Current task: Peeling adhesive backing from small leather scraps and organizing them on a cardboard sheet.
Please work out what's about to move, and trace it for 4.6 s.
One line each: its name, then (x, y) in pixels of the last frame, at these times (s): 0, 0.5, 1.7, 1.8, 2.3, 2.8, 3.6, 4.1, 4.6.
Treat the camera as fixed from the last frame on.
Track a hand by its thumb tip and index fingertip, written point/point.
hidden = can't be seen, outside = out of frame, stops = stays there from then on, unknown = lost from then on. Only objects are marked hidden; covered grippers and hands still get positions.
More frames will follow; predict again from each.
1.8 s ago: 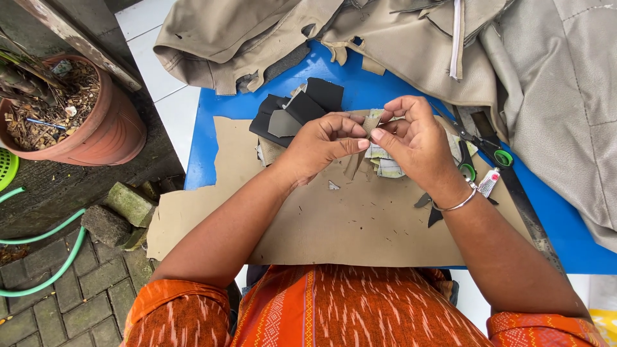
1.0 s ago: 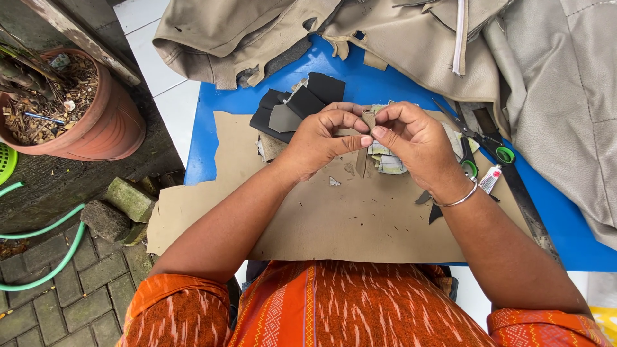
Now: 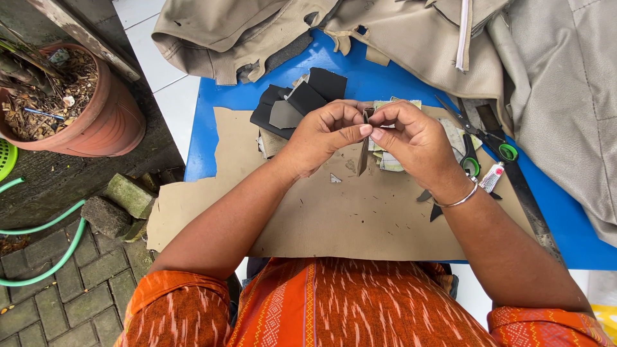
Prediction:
taupe leather scrap: (365, 140) (372, 130) (403, 116) (415, 128) (399, 123) (383, 119) (359, 118) stops
black scrap with checked backing: (306, 98) (306, 98) (306, 98) (309, 102) (322, 115) (341, 117) (356, 139) (353, 110) (420, 87)
left hand: (370, 129)/(364, 125) (369, 125)/(366, 121) (357, 123)/(356, 112) (344, 103)/(342, 93) (317, 122)/(308, 87) (344, 112)/(333, 90) (354, 114)/(357, 117) (316, 85)/(326, 91) (350, 106)/(357, 86)
right hand: (376, 129)/(378, 120) (391, 116)/(386, 114) (423, 105)/(428, 73) (431, 112)/(432, 97) (413, 113)/(412, 105) (381, 124)/(380, 97) (365, 135)/(357, 119) (356, 152)/(359, 146) (437, 93)/(446, 79)

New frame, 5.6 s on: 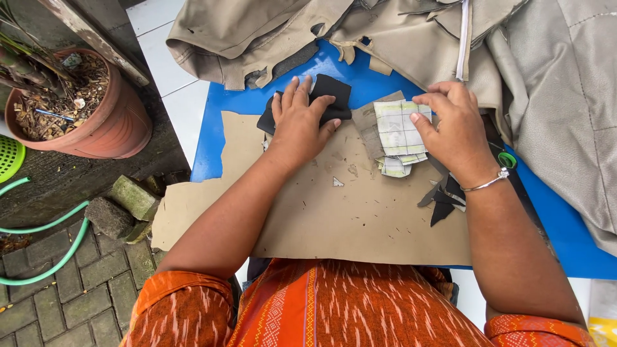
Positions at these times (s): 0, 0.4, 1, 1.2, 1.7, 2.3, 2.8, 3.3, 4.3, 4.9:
black scrap with checked backing: (333, 92) (361, 87) (348, 146) (348, 146) (346, 148) (418, 84) (393, 112) (398, 103) stops
black scrap with white backing: hidden hidden hidden hidden (331, 109) (330, 109) (353, 105) (366, 121) (354, 131) (362, 146)
left hand: (337, 123)/(332, 99) (351, 113)/(360, 104) (346, 114)/(354, 93) (345, 128)/(344, 115) (324, 117)/(317, 99) (319, 101)/(321, 92) (340, 106)/(339, 102) (363, 124)/(363, 114) (345, 113)/(351, 118) (358, 118)/(361, 111)
right hand: (416, 115)/(416, 99) (421, 99)/(405, 93) (384, 141)/(387, 111) (343, 178)/(350, 132) (345, 181)/(348, 150) (453, 92)/(447, 86) (396, 118)/(397, 109) (383, 123)/(394, 123) (370, 134)/(372, 141) (377, 142)/(370, 138)

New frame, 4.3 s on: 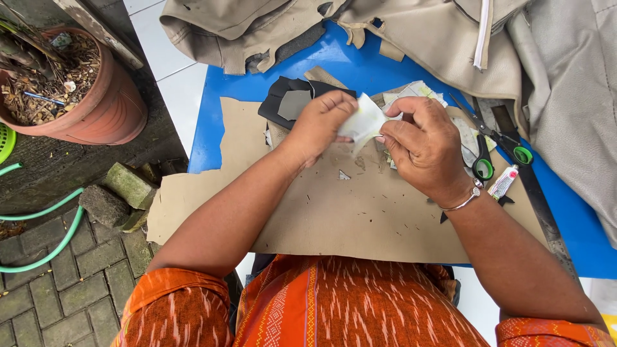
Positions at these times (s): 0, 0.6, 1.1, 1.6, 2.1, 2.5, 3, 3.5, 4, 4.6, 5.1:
black scrap with white backing: (366, 122) (375, 139) (408, 114) (418, 94) (418, 94) (418, 94) hidden hidden hidden hidden hidden
black scrap with white backing: hidden (324, 89) (341, 99) (381, 110) (381, 124) (384, 123) (372, 138) (421, 111) (414, 108) hidden hidden
folded taupe leather scrap: (324, 77) (324, 77) (324, 77) (324, 77) (324, 77) (324, 77) (324, 77) (324, 77) (336, 86) (431, 89) (408, 94)
left hand: (354, 102)/(360, 108) (370, 107)/(373, 100) (338, 114)/(338, 91) (366, 96)/(374, 80) (392, 140)/(384, 111) (376, 119)/(379, 117) (368, 99)/(372, 101) (338, 106)/(334, 74) (328, 93)/(322, 98) (381, 117)/(386, 107) (348, 88)/(355, 88)
right hand: (383, 126)/(385, 133) (388, 134)/(382, 130) (425, 121)/(423, 111) (401, 114)/(401, 100) (401, 123)/(401, 118) (396, 125)/(396, 122) (386, 138)/(386, 131) (425, 123)/(425, 110) (408, 114)/(407, 103) (399, 116)/(396, 118) (386, 131)/(385, 136)

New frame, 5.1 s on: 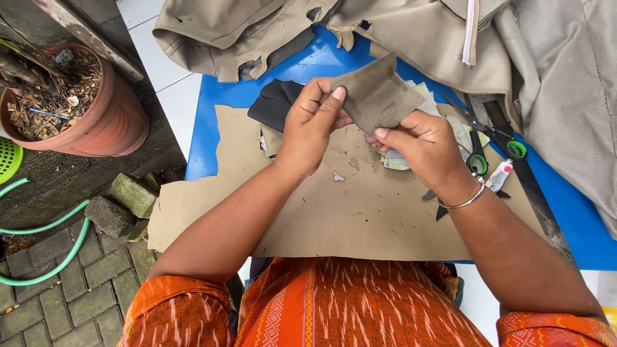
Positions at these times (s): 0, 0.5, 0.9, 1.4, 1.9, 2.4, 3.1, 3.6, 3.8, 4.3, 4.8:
folded taupe leather scrap: (378, 95) (375, 114) (406, 118) (398, 99) stops
small gray leather scrap: (285, 105) (285, 105) (303, 102) (322, 98) (365, 138) (409, 115) hidden hidden hidden hidden hidden
black scrap with white backing: hidden hidden hidden hidden (298, 95) (309, 103) (365, 116) (369, 131) (365, 137) (367, 136) (347, 106)
left hand: (337, 91)/(344, 91) (347, 98)/(349, 105) (325, 110)/(316, 88) (339, 101)/(332, 86) (365, 113)/(383, 134) (325, 112)/(310, 83) (351, 104)/(355, 100) (355, 118)/(356, 118) (357, 119)/(359, 119) (362, 117)/(363, 118) (325, 91)/(331, 93)
right hand: (377, 132)/(377, 136) (391, 123)/(402, 113) (424, 123)/(417, 115) (398, 112)/(399, 104) (371, 133)/(374, 110) (419, 118)/(422, 113) (372, 134)/(386, 107) (381, 122)/(383, 106) (379, 122)/(364, 115) (380, 122)/(370, 119) (363, 135)/(363, 135)

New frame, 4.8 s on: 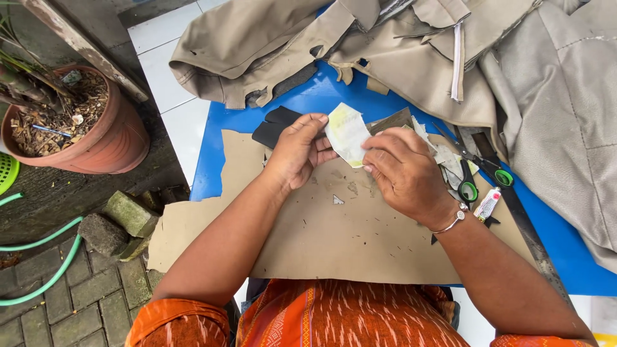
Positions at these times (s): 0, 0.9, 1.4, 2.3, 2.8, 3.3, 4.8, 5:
black scrap with white backing: (348, 134) (403, 140) (406, 135) hidden hidden hidden hidden hidden
large black scrap with white backing: (267, 135) (289, 149) (299, 156) (359, 171) (352, 159) (349, 154) (403, 123) (403, 123)
black scrap with white backing: (283, 117) (283, 117) (283, 117) (283, 117) (283, 117) (283, 117) (365, 155) (363, 160)
left hand: (327, 119)/(332, 120) (315, 146)/(298, 120) (294, 111)/(285, 101) (354, 146)/(378, 136) (346, 132)/(376, 133) (314, 114)/(347, 95) (357, 150)/(356, 149) (355, 150)/(359, 149)
right hand: (363, 160)/(363, 160) (409, 149)/(407, 139) (396, 135)/(398, 129) (367, 163)/(379, 138) (368, 163)/(369, 164) (366, 164)/(368, 155) (379, 151)/(368, 135) (375, 155)/(372, 150)

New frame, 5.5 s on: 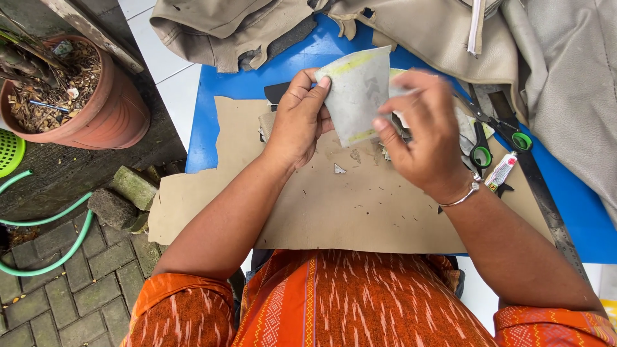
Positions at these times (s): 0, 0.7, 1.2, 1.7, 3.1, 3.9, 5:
black scrap with white backing: (356, 94) (407, 101) (407, 82) (407, 82) hidden hidden hidden
black scrap with checked backing: hidden (326, 98) (358, 112) (376, 121) (404, 93) (408, 87) (408, 87)
black scrap with white backing: (276, 93) (276, 93) (276, 93) (276, 93) (339, 95) (336, 105) (347, 111)
left hand: (323, 80)/(331, 79) (326, 111)/(320, 90) (350, 102)/(361, 91) (369, 132)/(371, 110) (329, 88)/(327, 86) (335, 118)/(333, 104) (335, 88)/(340, 94)
right hand: (379, 115)/(385, 109) (430, 92)/(432, 79) (385, 114)/(374, 93) (400, 101)/(392, 101) (388, 109)/(387, 105) (377, 119)/(377, 117) (363, 128)/(360, 132)

